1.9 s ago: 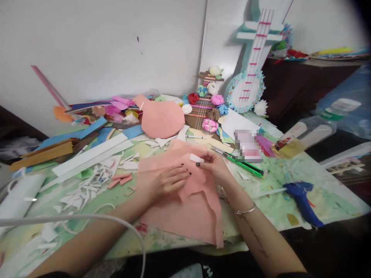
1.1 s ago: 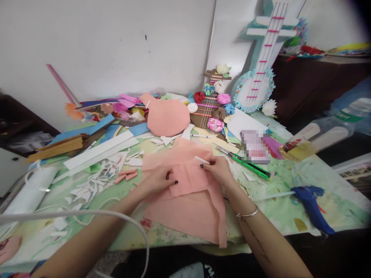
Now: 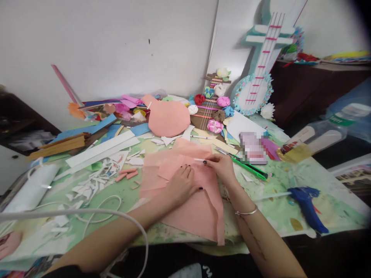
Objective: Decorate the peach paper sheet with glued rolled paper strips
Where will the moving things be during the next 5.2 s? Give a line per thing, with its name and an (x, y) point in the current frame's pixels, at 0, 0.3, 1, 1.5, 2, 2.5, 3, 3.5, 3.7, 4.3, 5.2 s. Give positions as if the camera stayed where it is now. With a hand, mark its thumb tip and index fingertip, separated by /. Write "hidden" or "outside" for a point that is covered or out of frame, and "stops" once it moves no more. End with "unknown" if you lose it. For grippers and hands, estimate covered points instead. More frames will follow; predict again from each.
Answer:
small white foam strip: (201, 160) (187, 167) (183, 181) (183, 180) (182, 179) (181, 177) hidden hidden hidden (181, 181) (216, 149)
left hand: (201, 184)/(195, 174) (181, 178)/(183, 177) (174, 182)/(180, 180) (174, 183)/(180, 181) (174, 182)/(179, 182) (175, 180)/(178, 181) (175, 176)/(178, 177) (176, 177)/(180, 180) (176, 178)/(180, 179) (177, 183)/(181, 181) (187, 162)/(185, 156)
right hand: (204, 161)/(204, 161) (194, 169)/(193, 167) (191, 184)/(187, 180) (189, 183)/(186, 180) (183, 187)/(185, 181) (188, 178)/(186, 180) (189, 178)/(187, 180) (191, 176)/(185, 178) (189, 178)/(185, 179) (188, 179)/(185, 179) (215, 152)/(215, 148)

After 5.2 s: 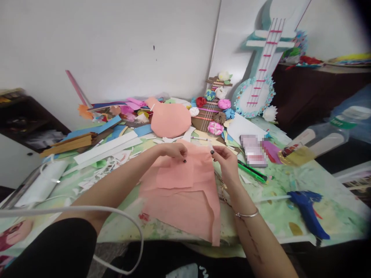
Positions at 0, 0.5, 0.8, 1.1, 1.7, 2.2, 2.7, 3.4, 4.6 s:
small white foam strip: (213, 150) (212, 150) (196, 158) (202, 156) (197, 166) (199, 167) (197, 160) (178, 185) (180, 184)
small peach paper piece: (176, 174) (184, 158) (188, 164) (195, 167) (185, 170) (186, 173) (184, 172) (175, 170) (178, 170)
left hand: (186, 162)/(184, 156) (172, 155)/(173, 155) (176, 162)/(177, 164) (184, 195)/(189, 184) (177, 169)/(174, 162) (179, 169)/(179, 162) (175, 171)/(175, 164) (169, 170)/(170, 171) (174, 183)/(178, 187)
right hand: (212, 152)/(213, 149) (211, 153)/(209, 149) (201, 163)/(198, 160) (205, 159)/(202, 159) (202, 170)/(197, 166) (207, 169)/(198, 163) (201, 164)/(195, 159) (183, 187)/(184, 181) (189, 185)/(183, 182)

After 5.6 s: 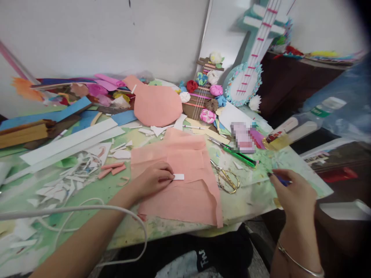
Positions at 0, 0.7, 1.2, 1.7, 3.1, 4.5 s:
small white foam strip: (178, 177) (177, 170) (172, 164) (175, 175) (187, 225) (184, 178)
blue hot glue gun: (283, 180) (257, 187) (232, 194) hidden (209, 180) (214, 200)
left hand: (171, 178)/(175, 182) (173, 172)/(175, 167) (171, 167)/(176, 163) (174, 177)/(182, 173) (208, 225)/(202, 248) (184, 174)/(189, 172)

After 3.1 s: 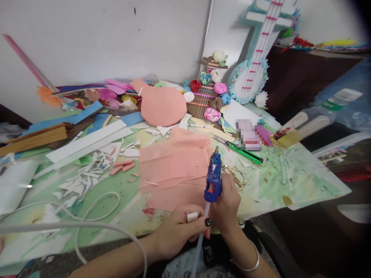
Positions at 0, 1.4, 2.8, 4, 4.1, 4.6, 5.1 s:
small white foam strip: (192, 217) (189, 173) stops
blue hot glue gun: (214, 177) (218, 195) (225, 202) (218, 191) (219, 192) (218, 190) (221, 191)
left hand: (213, 217)/(208, 239) (189, 170)/(194, 169) (190, 168)/(193, 169) (193, 172)/(195, 173) stops
right hand: (216, 184)/(214, 187) (208, 195)/(212, 199) (212, 206)/(220, 211) (213, 205)/(211, 203) (213, 207)/(212, 205) (213, 203)/(210, 201) (216, 206)/(216, 206)

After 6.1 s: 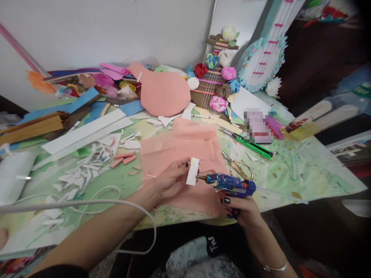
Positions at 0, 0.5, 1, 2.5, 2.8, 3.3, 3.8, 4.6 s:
small white foam strip: (192, 171) (193, 173) (194, 178) stops
left hand: (196, 168)/(197, 166) (197, 170)/(196, 169) (195, 173)/(195, 172) (197, 174)/(198, 173) (196, 175)/(197, 173) (197, 172)/(196, 172) stops
right hand: (224, 199)/(226, 202) (225, 197)/(228, 200) (226, 194)/(228, 196) (223, 197)/(227, 202) (222, 199)/(226, 203) (221, 206)/(222, 205) (224, 207)/(221, 203) (221, 202)/(222, 203)

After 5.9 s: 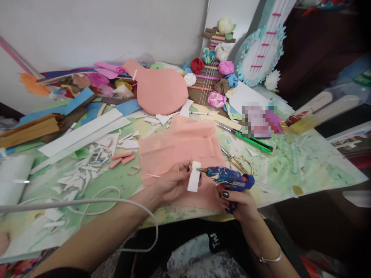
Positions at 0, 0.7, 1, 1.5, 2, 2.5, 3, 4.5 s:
small white foam strip: (194, 177) (194, 178) (194, 178) (193, 177) (193, 178) (195, 181) (195, 180) (193, 169)
blue hot glue gun: (230, 178) (230, 174) (231, 174) (233, 176) (232, 178) (231, 177) (232, 177) (315, 178)
left hand: (195, 172)/(197, 171) (198, 174)/(199, 175) (199, 174)/(202, 173) (198, 173)/(196, 171) (196, 169)/(194, 172) (196, 173)/(194, 172) (196, 172)/(195, 172) (194, 165)/(194, 163)
right hand: (223, 193)/(224, 196) (224, 191)/(224, 193) (224, 190)/(223, 192) (225, 192)/(225, 195) (225, 194)/(225, 196) (223, 193)/(224, 196) (223, 193)/(225, 197) (291, 185)/(304, 186)

